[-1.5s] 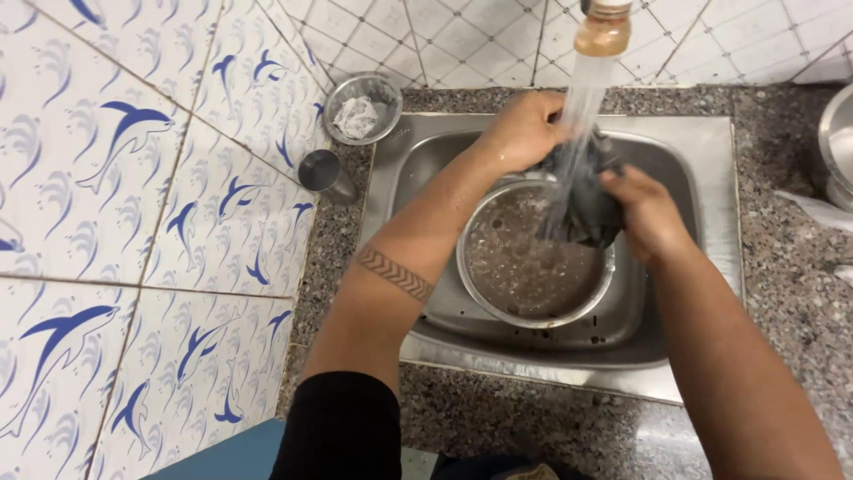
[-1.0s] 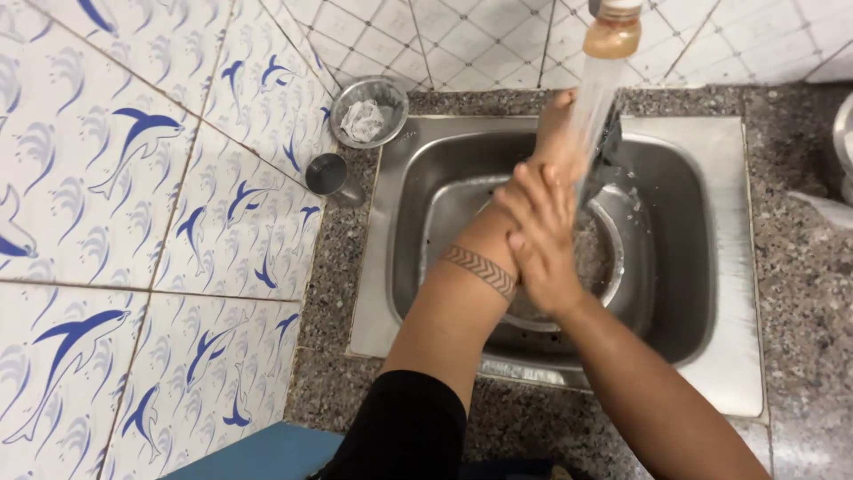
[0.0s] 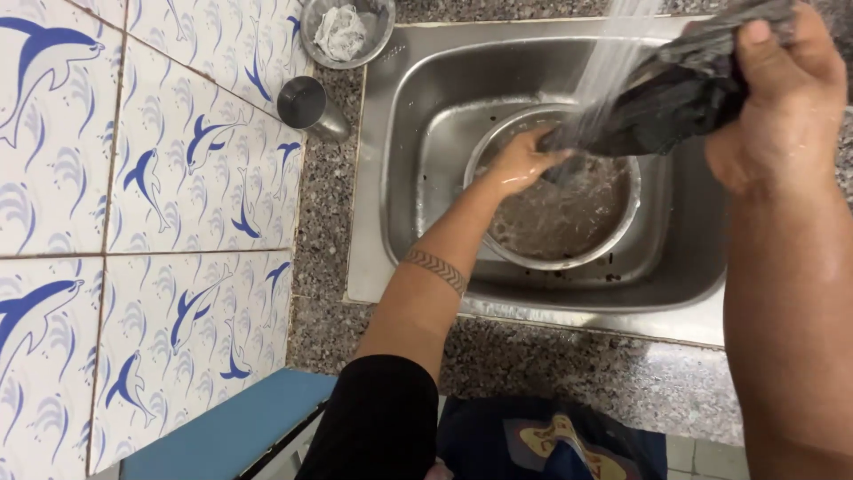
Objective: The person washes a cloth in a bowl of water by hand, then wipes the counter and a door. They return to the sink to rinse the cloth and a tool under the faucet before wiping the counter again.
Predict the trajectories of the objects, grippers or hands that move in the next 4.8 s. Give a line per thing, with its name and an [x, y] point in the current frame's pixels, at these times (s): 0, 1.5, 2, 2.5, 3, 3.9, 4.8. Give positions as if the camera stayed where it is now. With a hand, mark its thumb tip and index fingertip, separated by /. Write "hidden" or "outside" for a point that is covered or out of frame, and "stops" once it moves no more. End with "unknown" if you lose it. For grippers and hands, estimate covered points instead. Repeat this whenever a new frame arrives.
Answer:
dark grey wet cloth: [666, 100] hidden [574, 162] [538, 141] [620, 105] [601, 138] [592, 124]
left hand: [569, 151]/[564, 127] [609, 177]/[609, 146] [614, 92]/[601, 99] [562, 169]/[575, 138] [579, 174]/[591, 147] [604, 122]/[597, 107] [591, 112]/[600, 91]
right hand: [741, 43]/[735, 23] [669, 86]/[562, 92] [629, 99]/[570, 110] [547, 166]/[539, 127] [619, 99]/[623, 68] [641, 115]/[597, 103] [544, 170]/[553, 145]

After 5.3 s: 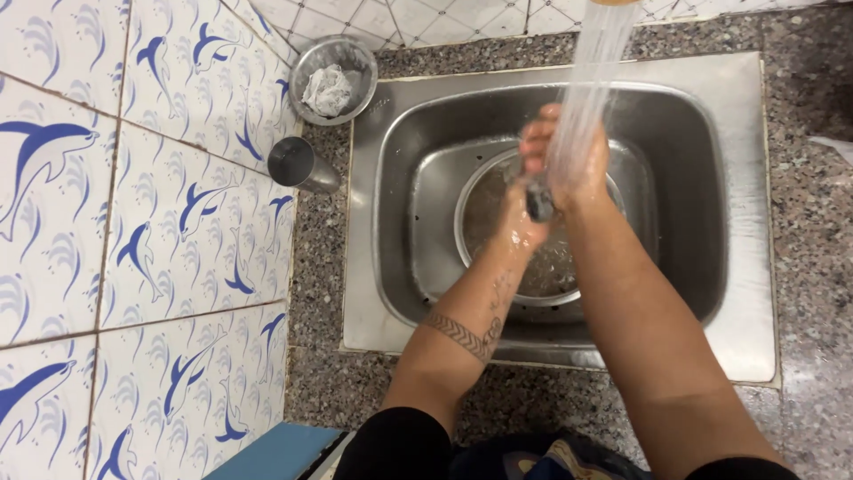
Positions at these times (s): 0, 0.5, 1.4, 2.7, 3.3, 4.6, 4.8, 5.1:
dark grey wet cloth: [538, 200] [577, 259] [586, 156] [554, 161] [555, 172] [464, 216] [449, 224] [544, 174]
left hand: [534, 160]/[557, 153] [590, 237]/[587, 241] [582, 180]/[564, 179] [570, 182]/[557, 141] [551, 156]/[539, 131] [398, 161]/[398, 160] [418, 137]/[440, 152] [502, 81]/[523, 94]
right hand: [584, 99]/[543, 113] [529, 97]/[539, 108] [613, 131]/[562, 127] [609, 146]/[562, 131] [602, 157]/[552, 145] [421, 135]/[379, 168] [449, 150]/[431, 194] [545, 200]/[538, 169]

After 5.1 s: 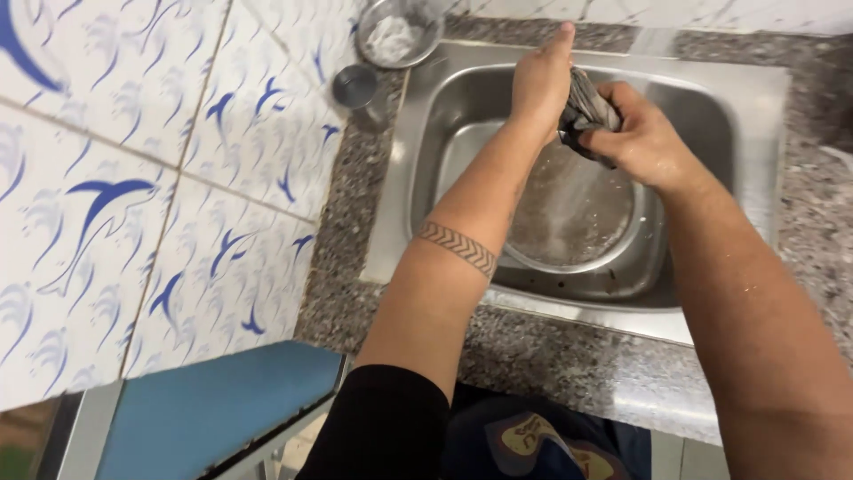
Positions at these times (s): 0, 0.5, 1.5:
dark grey wet cloth: [586, 117] [694, 95] [590, 104]
left hand: [564, 29]/[576, 51] [612, 92]/[610, 81] [660, 27]/[628, 33]
right hand: [589, 131]/[585, 106] [757, 85]/[763, 52] [655, 54]/[658, 44]

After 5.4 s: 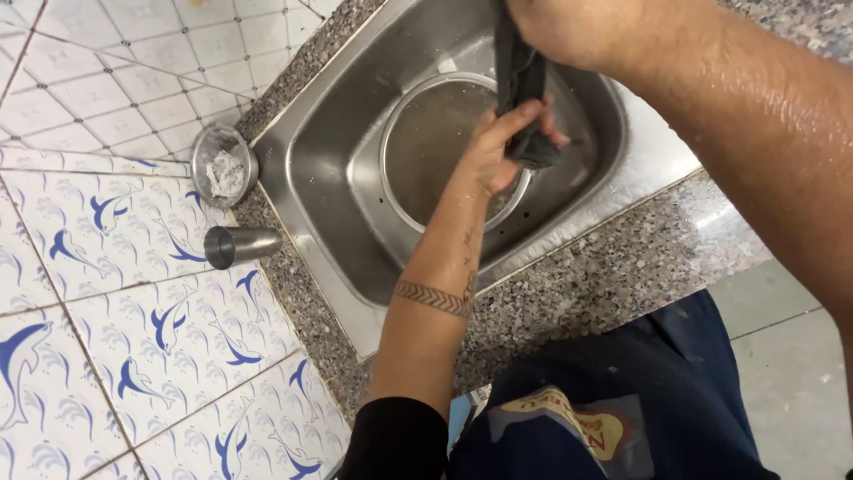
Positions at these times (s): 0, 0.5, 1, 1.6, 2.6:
dark grey wet cloth: [522, 93] [507, 118] [470, 135] [429, 154] [427, 101]
left hand: [536, 104]/[552, 99] [506, 99]/[536, 97] [478, 104]/[466, 87] [458, 153]/[461, 151] [400, 101]/[397, 99]

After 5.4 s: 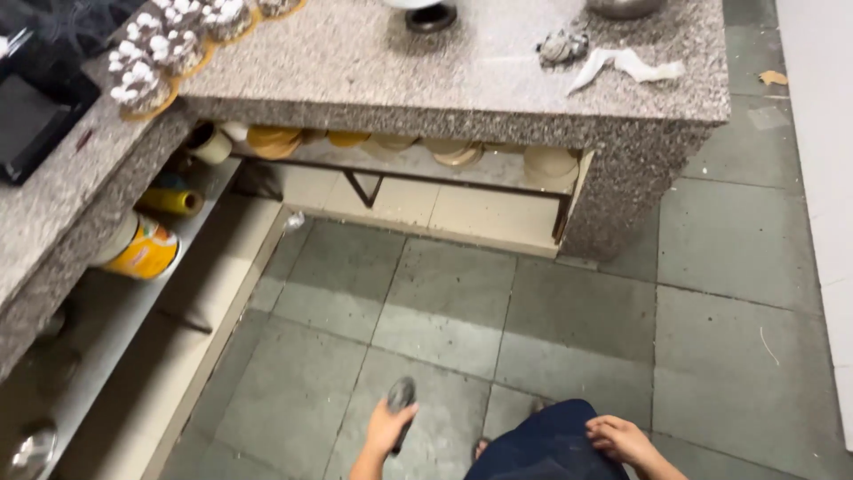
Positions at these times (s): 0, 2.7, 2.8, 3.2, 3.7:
grey cloth with white smears: [561, 48] [495, 110] [467, 184] outside outside
right hand: [593, 422]/[588, 424] [488, 87]/[464, 100] [460, 147]/[437, 165] outside outside

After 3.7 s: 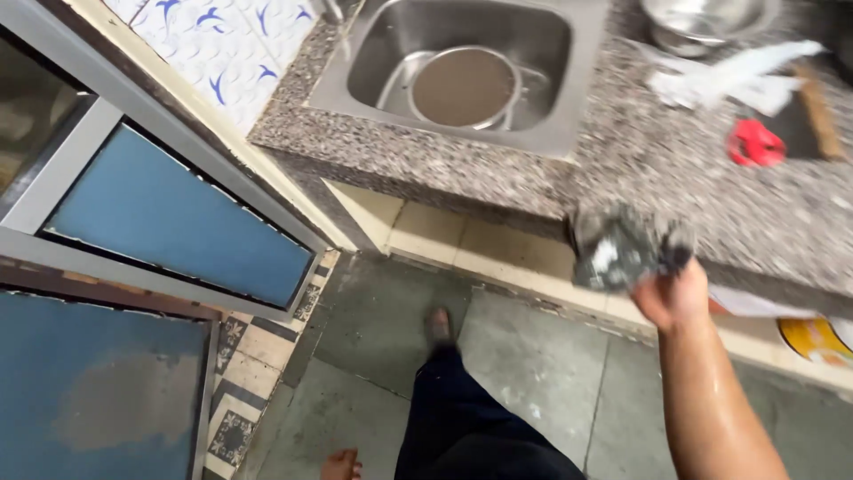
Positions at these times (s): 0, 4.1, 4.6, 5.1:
grey cloth with white smears: [626, 247] hidden [450, 118] [452, 93]
metal-framed door with glass and blue panel: [100, 387] outside hidden hidden
left hand: [367, 430]/[367, 435] outside [14, 187]/[32, 182] [358, 81]/[365, 94]
right hand: [678, 238]/[647, 229] [454, 159]/[451, 156] [445, 131]/[450, 130] [468, 74]/[466, 78]

